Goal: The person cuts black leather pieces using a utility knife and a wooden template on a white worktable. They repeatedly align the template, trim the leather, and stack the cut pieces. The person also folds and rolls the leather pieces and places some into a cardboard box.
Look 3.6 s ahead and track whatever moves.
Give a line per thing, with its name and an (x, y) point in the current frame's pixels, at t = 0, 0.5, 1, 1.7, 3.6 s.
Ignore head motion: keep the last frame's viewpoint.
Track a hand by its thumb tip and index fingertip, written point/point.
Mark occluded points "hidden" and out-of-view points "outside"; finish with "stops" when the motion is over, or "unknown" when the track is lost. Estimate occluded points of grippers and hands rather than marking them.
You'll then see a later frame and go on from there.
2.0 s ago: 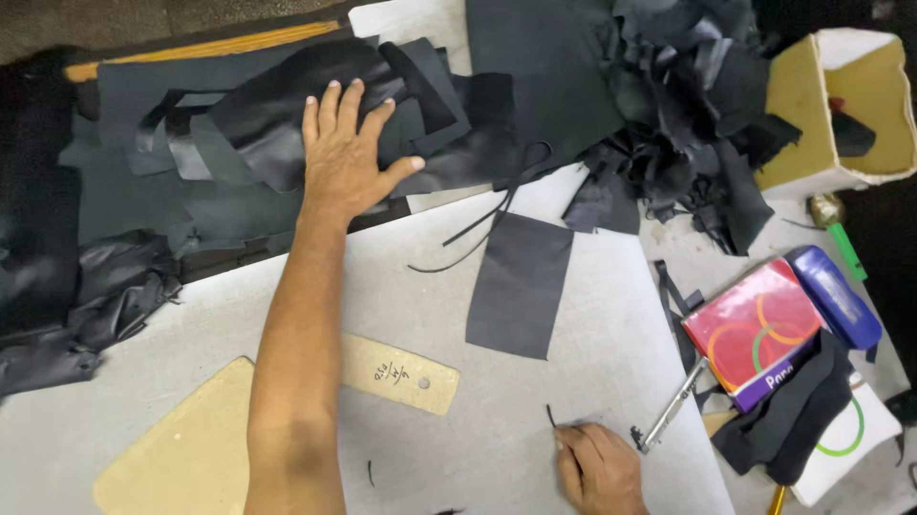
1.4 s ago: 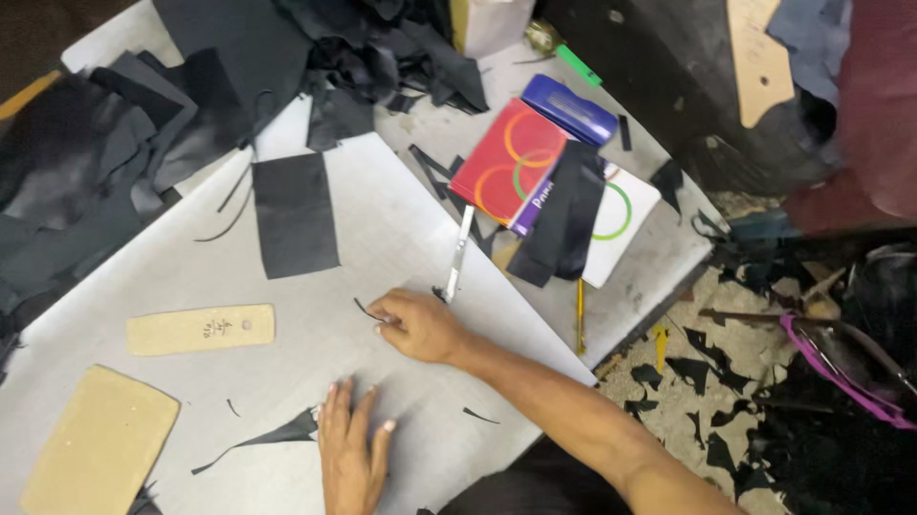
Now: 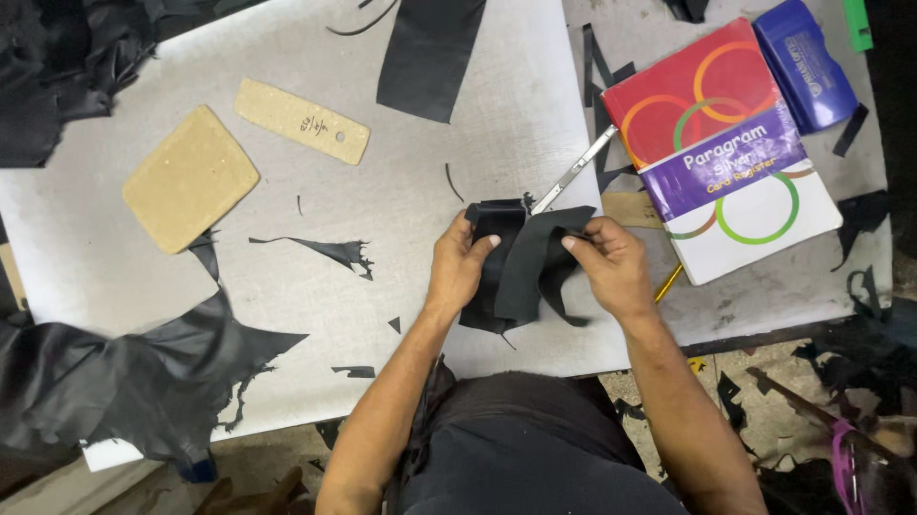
stack of black leather strips: (504, 265) (491, 246) (497, 242) (515, 252) hidden
small bunch of black leather strips: (542, 260) (592, 245) (608, 248) (565, 284) hidden
large glossy black leather hide: (136, 375) (136, 375) (136, 375) (136, 375) outside
left hand: (498, 237)/(496, 205) (473, 205)/(476, 188) (478, 212)/(478, 175) (505, 235)/(495, 194) (332, 335)/(331, 320)
right hand: (566, 239)/(568, 232) (614, 234)/(608, 213) (625, 234)/(620, 204) (578, 284)/(570, 296) unknown

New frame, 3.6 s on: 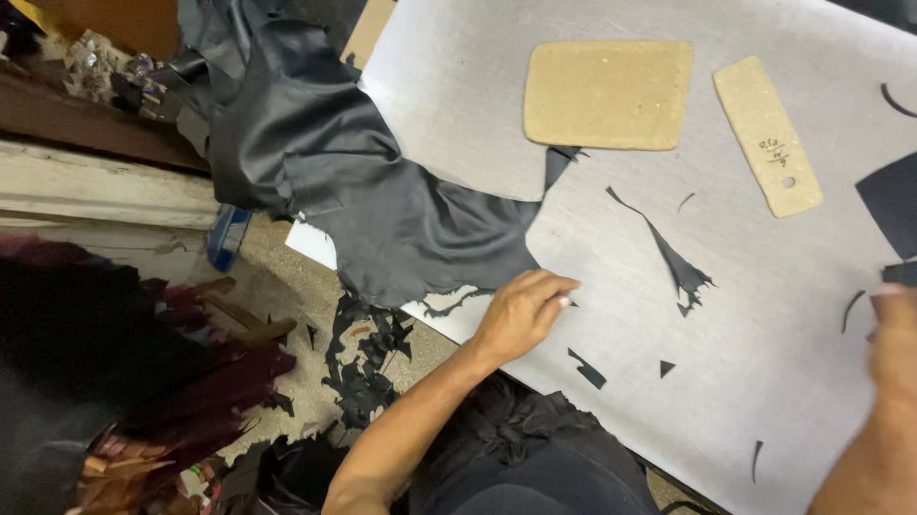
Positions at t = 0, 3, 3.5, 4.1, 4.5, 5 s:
large glossy black leather hide: (365, 186) hidden (276, 90) stops
long ragged black leather scrap: hidden outside (808, 341) (572, 268) (594, 275) (580, 264)
left hand: (565, 299)/(573, 285) (555, 227)/(549, 162) (631, 391)/(672, 413) (368, 103)/(371, 105) (396, 238)/(397, 209) (486, 214)/(499, 203)

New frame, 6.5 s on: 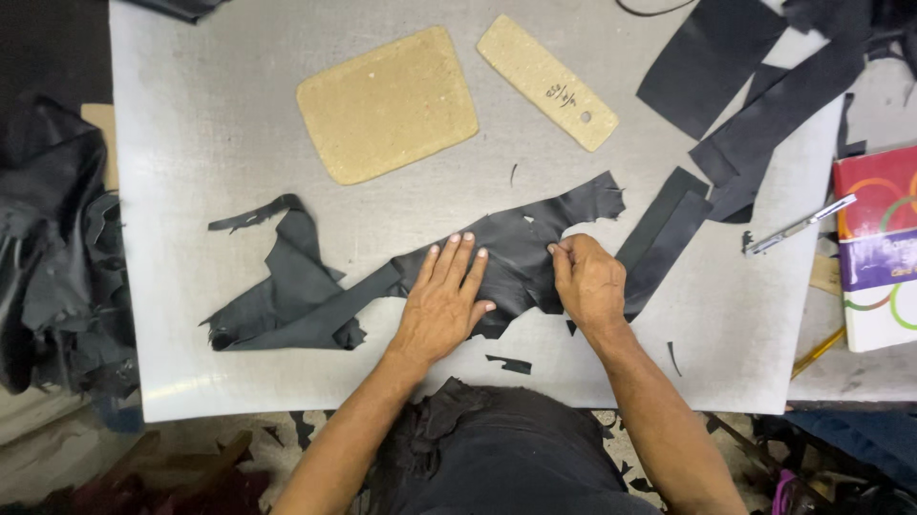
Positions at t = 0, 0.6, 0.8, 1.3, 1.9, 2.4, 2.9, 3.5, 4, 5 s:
metal utility knife: (802, 223) (802, 223) (793, 251) (713, 314) (507, 255) (457, 253) (572, 275) (552, 361) (425, 332) (574, 298)
narrow wooden template with a hole: (546, 83) (546, 83) (545, 87) (492, 257) (487, 265) (483, 269) (485, 266) (505, 266) (508, 269) (490, 266)
long ragged black leather scrap: (494, 260) (515, 266) (504, 270) stops
left hand: (491, 304)/(480, 252) (557, 284)/(584, 234) (523, 95)/(569, 53) (490, 266)/(501, 253) (530, 339)/(502, 275) (513, 346)/(492, 289) (523, 313)/(537, 260) (496, 265)/(520, 258) (508, 257)/(515, 259) (438, 257)/(469, 234)
right hand: (552, 246)/(562, 255) (803, 239)/(793, 210) (785, 254)/(777, 244) (704, 308)/(705, 294) (533, 255)/(513, 239) (485, 273)/(465, 243) (573, 291)/(578, 269) (553, 364)/(560, 342) (438, 336)/(438, 312) (586, 307)/(581, 292)

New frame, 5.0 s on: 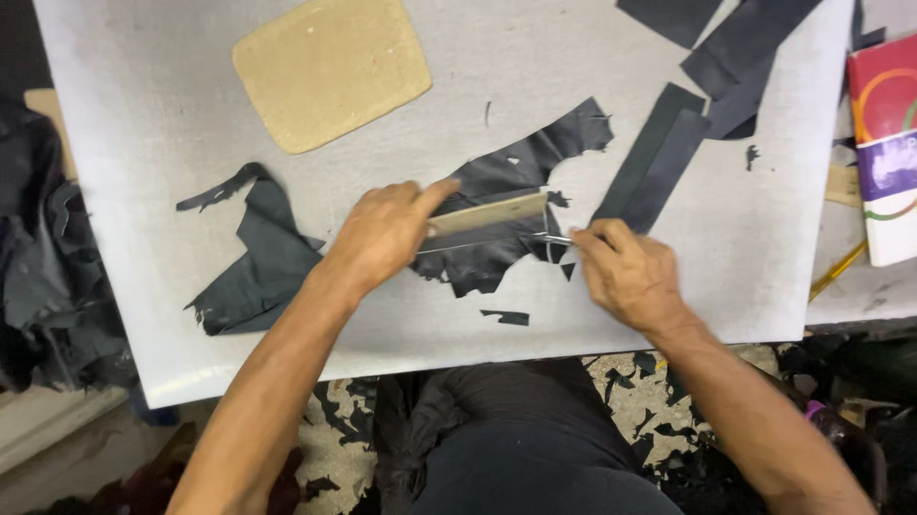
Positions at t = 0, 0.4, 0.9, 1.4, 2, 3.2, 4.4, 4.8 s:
metal utility knife: (567, 240) (537, 237) outside (455, 263) (519, 303) hidden (528, 204) (516, 262)
narrow wooden template with a hole: (476, 216) (384, 122) stops
long ragged black leather scrap: (494, 215) (495, 218) (490, 255) hidden hidden hidden hidden hidden
black leather offcut with a thin hooked tail: (255, 272) (255, 272) (255, 272) (255, 272) (255, 396) hidden hidden hidden
rectangular black leather strip: (487, 236) (495, 222) outside hidden hidden hidden hidden hidden
left hand: (421, 214)/(450, 186) (458, 198)/(442, 170) (461, 300)/(467, 290) (310, 400)/(293, 382) (215, 360)/(219, 351) (365, 284)/(382, 270) (339, 310)/(335, 308) (346, 296)/(334, 305)
right hand: (585, 250)/(578, 235) (552, 246)/(556, 239) (802, 5)/outside (459, 259)/(435, 237) (481, 292)/(476, 281) unknown

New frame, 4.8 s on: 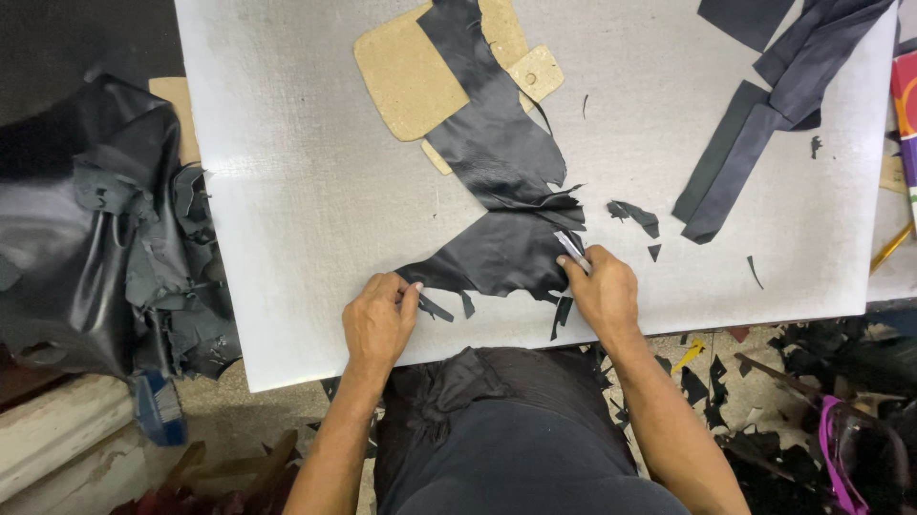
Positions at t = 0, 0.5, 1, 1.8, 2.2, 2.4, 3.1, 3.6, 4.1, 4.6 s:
metal utility knife: (575, 253) (585, 257) (571, 265) (598, 205) (525, 42) (779, 24) (558, 312) (577, 245) (492, 259) (585, 267)
narrow wooden template with a hole: (502, 103) (502, 103) (502, 103) (502, 103) (478, 96) (669, 31) (517, 275) (512, 276) stops
left hand: (416, 285)/(404, 294) (392, 299)/(382, 309) (482, 301)/(469, 261) (596, 327)/(586, 249) (486, 340)/(448, 283) (466, 348)/(443, 297) (454, 306)/(455, 277) (527, 351)/(507, 299) (530, 344)/(510, 291) (535, 295)/(552, 252)
right hand: (561, 258)/(583, 263) (570, 272)/(586, 279) (566, 269)/(585, 277) (588, 200)/(594, 190) (525, 70)/(540, 55) (712, 41)/(722, 40) (568, 296)/(569, 274) (589, 270)/(576, 245) (528, 278)/(504, 252) (591, 290)/(592, 265)

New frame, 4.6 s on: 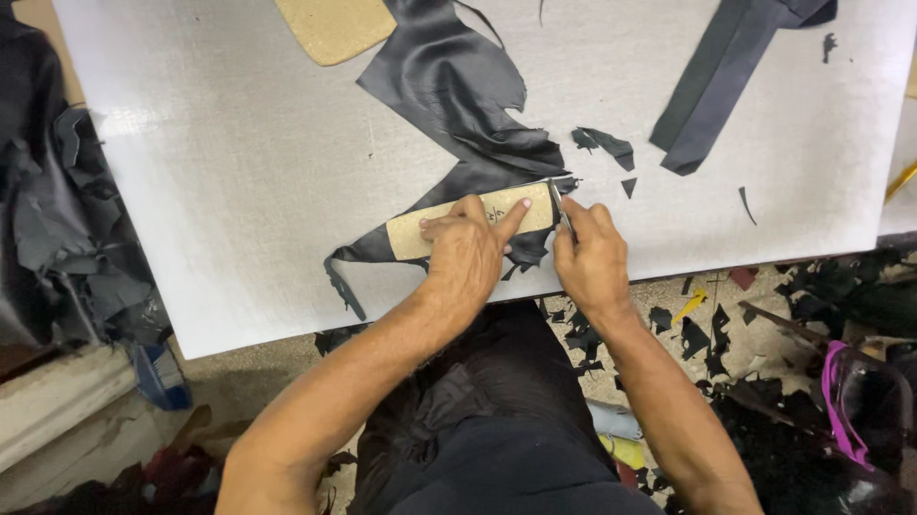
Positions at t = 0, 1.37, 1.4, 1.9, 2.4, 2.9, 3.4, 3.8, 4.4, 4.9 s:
metal utility knife: (560, 209) hidden hidden (619, 228) (517, 232) (774, 60) outside outside outside (855, 18)
narrow wooden template with a hole: (471, 220) (512, 216) (511, 218) (502, 221) (296, 154) stops
small bunch of black leather strips: (716, 83) (716, 83) (716, 83) (716, 83) (716, 83) (716, 83) (699, 89) outside outside outside
rectangular black leather strip: hidden hidden hidden hidden (460, 222) (695, 119) (669, 124) (652, 50) (692, 24) outside
left hand: (505, 242)/(522, 193) (464, 226)/(520, 204) (465, 226)/(520, 204) (454, 228)/(508, 205) (438, 232)/(438, 183) (659, 139)/(653, 126) (658, 85)/(649, 76) (628, 38)/outside outside outside
right hand: (567, 234)/(569, 206) (476, 272)/(442, 256) (474, 274)/(440, 256) (643, 235)/(614, 222) (521, 232)/(529, 224) (752, 64)/(769, 32) outside outside outside outside

